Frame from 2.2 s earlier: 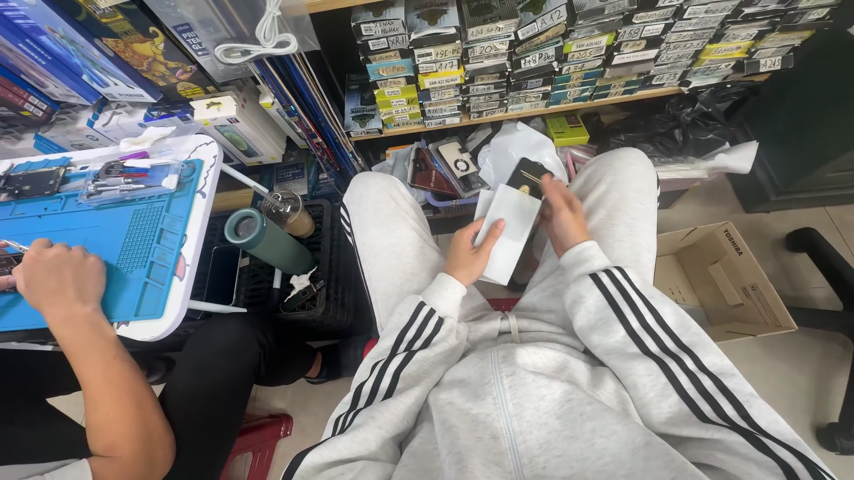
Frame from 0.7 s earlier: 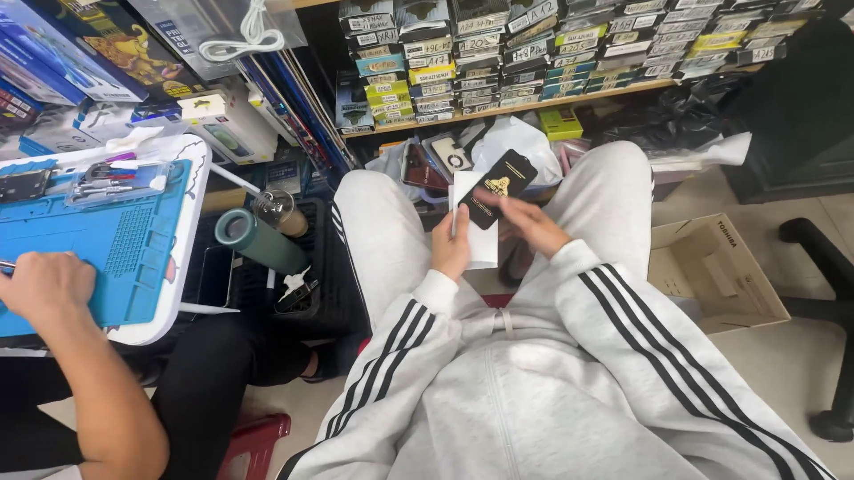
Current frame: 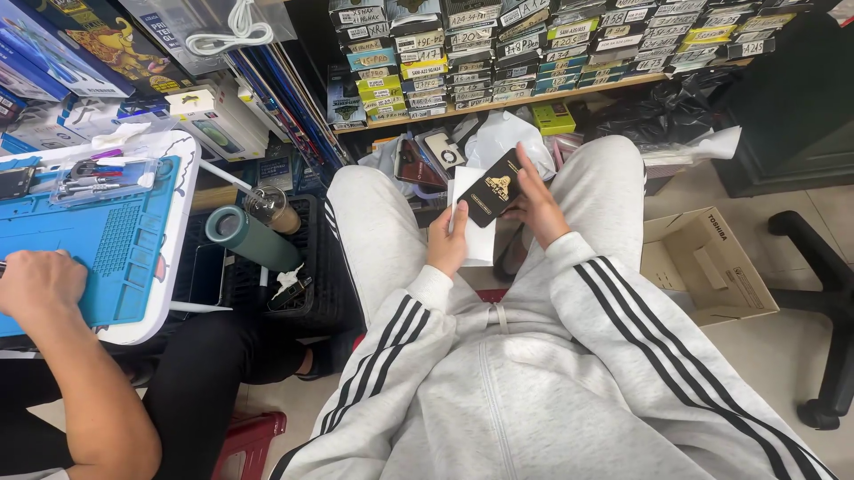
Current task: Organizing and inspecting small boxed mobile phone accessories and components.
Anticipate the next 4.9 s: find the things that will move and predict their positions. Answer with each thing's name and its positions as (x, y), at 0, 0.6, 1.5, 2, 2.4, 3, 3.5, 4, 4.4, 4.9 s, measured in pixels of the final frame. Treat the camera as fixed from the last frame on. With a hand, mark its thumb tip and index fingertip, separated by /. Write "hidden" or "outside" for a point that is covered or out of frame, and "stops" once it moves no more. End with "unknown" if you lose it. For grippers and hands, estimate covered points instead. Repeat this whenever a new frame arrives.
black screen protector with gold logo: (496, 188) (496, 188) (479, 175) (478, 177) (489, 181) (495, 184) (509, 181) (534, 165) (526, 166) (513, 185)
white paper sleeve: (475, 232) (476, 232) (463, 223) (462, 224) (471, 227) (473, 226) (484, 230) (488, 242) stops
left hand: (462, 200)/(475, 213) (463, 201)/(474, 205) (448, 201)/(456, 198) (448, 201)/(454, 199) (459, 197)/(463, 196) (465, 197)/(466, 196) (484, 199)/(481, 203) (485, 209)/(487, 213) stops
right hand: (515, 172)/(511, 150) (517, 172)/(514, 150) (482, 208)/(464, 212) (479, 213)/(462, 204) (512, 175)/(510, 151) (523, 167)/(532, 147) (511, 172)/(505, 173) (543, 160)/(533, 164) (538, 160)/(531, 168) (542, 160)/(545, 141)

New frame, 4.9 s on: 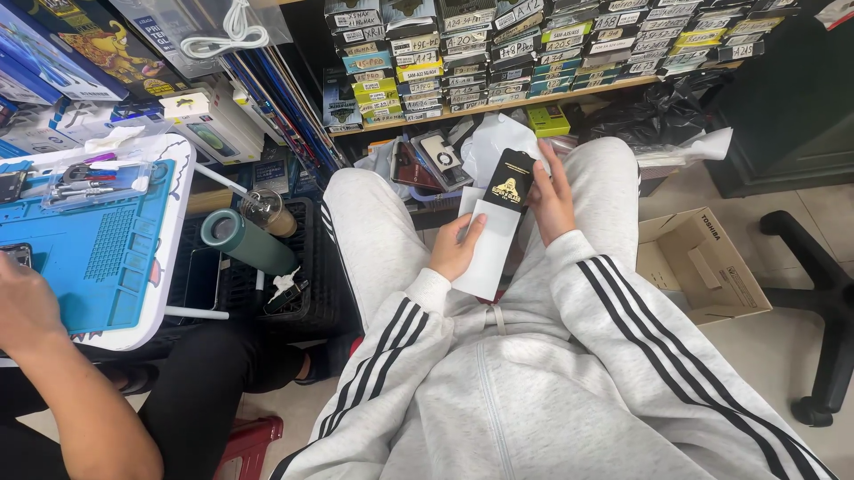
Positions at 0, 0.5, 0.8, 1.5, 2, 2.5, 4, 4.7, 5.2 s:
black screen protector with gold logo: (508, 188) (499, 193) (492, 195) hidden hidden hidden hidden hidden hidden
white paper sleeve: (487, 249) (485, 248) (482, 245) (515, 215) (823, 135) (656, 292) (659, 293) hidden hidden
white paper sleeve: (467, 201) (463, 201) (459, 199) (471, 227) (472, 224) (476, 233) (478, 226) (486, 235) (487, 230)
left hand: (487, 215)/(488, 215) (484, 212)/(487, 210) (479, 210)/(482, 209) (465, 201)/(484, 206) (469, 209)/(484, 207) (473, 217)/(488, 220) (472, 216)/(472, 208) (488, 224)/(484, 226) (484, 218)/(482, 229)
right hand: (537, 162)/(540, 144) (528, 165)/(510, 160) (515, 175)/(499, 179) (531, 160)/(541, 145) outside (690, 277)/(680, 286) (498, 184)/(486, 183) (499, 197)/(497, 196) (514, 178)/(512, 198)

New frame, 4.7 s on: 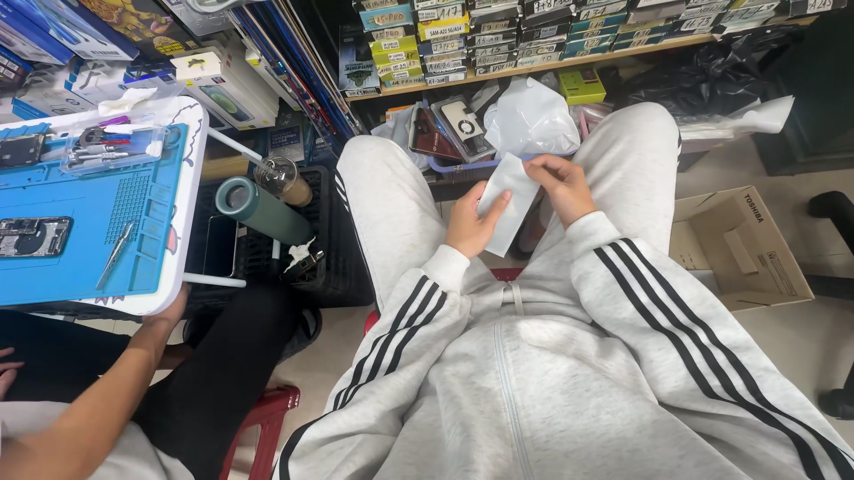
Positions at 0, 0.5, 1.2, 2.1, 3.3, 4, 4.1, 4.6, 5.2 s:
black screen protector with gold logo: hidden (534, 142) (528, 157) (521, 157) (501, 150) (497, 148) (497, 146) (517, 159) (522, 164)
white paper sleeve: (507, 204) (508, 199) (504, 214) (498, 211) (485, 207) (484, 206) (484, 206) (497, 210) (497, 213)
left hand: (510, 193)/(505, 195) (506, 187)/(503, 198) (503, 182)/(503, 184) (492, 182)/(498, 181) (475, 181)/(484, 182) (473, 175)/(479, 173) (472, 176)/(480, 174) (491, 180)/(494, 182) (492, 185)/(493, 184)
right hand: (524, 165)/(521, 163) (541, 144)/(538, 165) (549, 146)/(567, 118) (523, 156)/(510, 135) (498, 188)/(479, 174) (506, 186)/(487, 182) (508, 182)/(489, 182) (536, 147)/(529, 124) (528, 150)/(525, 120)

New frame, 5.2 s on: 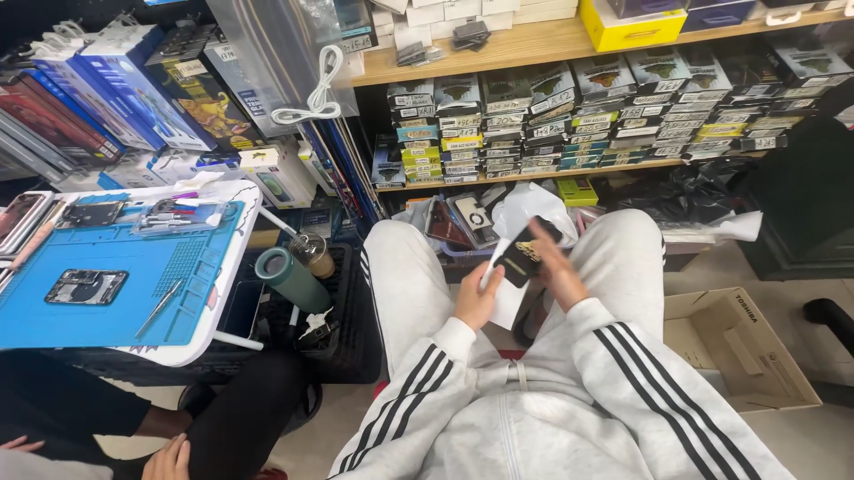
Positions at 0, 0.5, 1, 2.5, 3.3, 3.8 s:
right hand: (532, 238)/(529, 215) (548, 233)/(553, 214) (545, 237)/(542, 216) (551, 234)/(549, 215) (517, 249)/(511, 233) (524, 243)/(516, 233)

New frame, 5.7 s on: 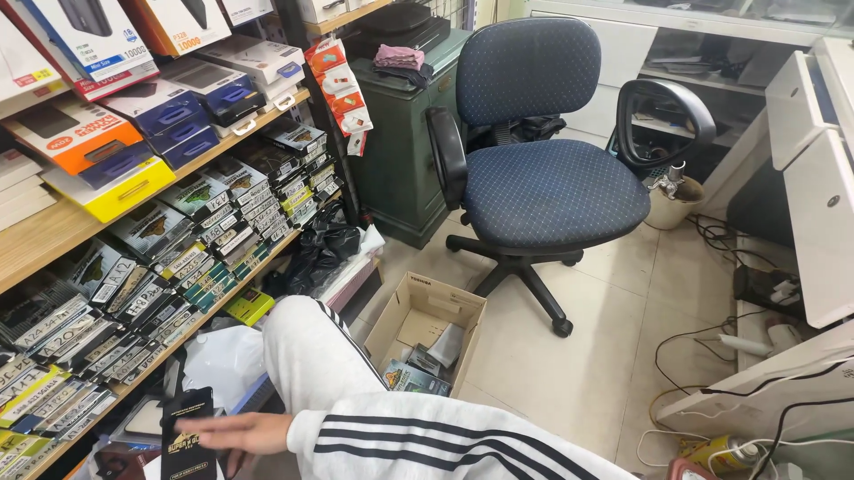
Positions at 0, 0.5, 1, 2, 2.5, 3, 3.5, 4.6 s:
black screen protector with gold logo: (188, 439) (166, 444) (193, 434) (193, 436) (212, 412) (213, 416) (212, 391) hidden
right hand: (204, 435)/(180, 429) outside (209, 422)/(191, 411) (184, 475)/(168, 469) (216, 398)/(224, 385) (203, 404)/(209, 401) (224, 383)/(222, 386) outside/(165, 464)

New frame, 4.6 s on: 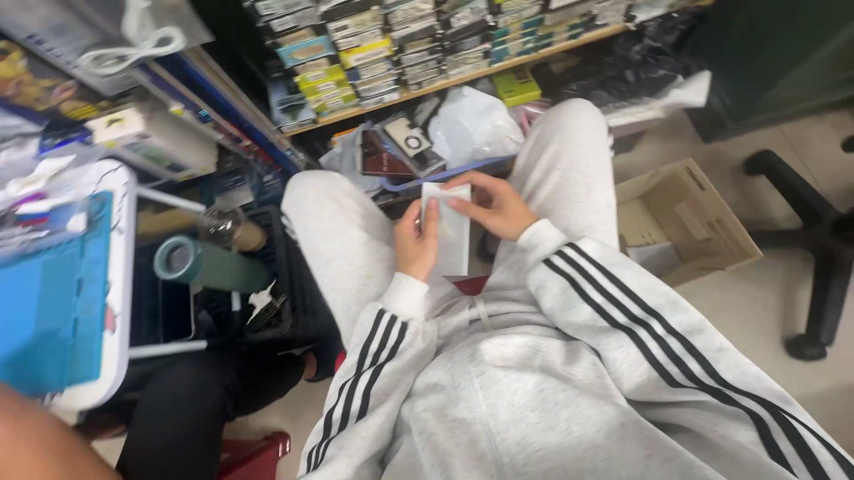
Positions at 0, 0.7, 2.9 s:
white paper sleeve: (447, 229) (603, 150) (654, 271)
left hand: (433, 203)/(439, 201) (434, 222)/(437, 216) (448, 241)/(447, 229)
right hand: (446, 202)/(443, 183) (645, 155)/(652, 150) (624, 266)/(653, 286)

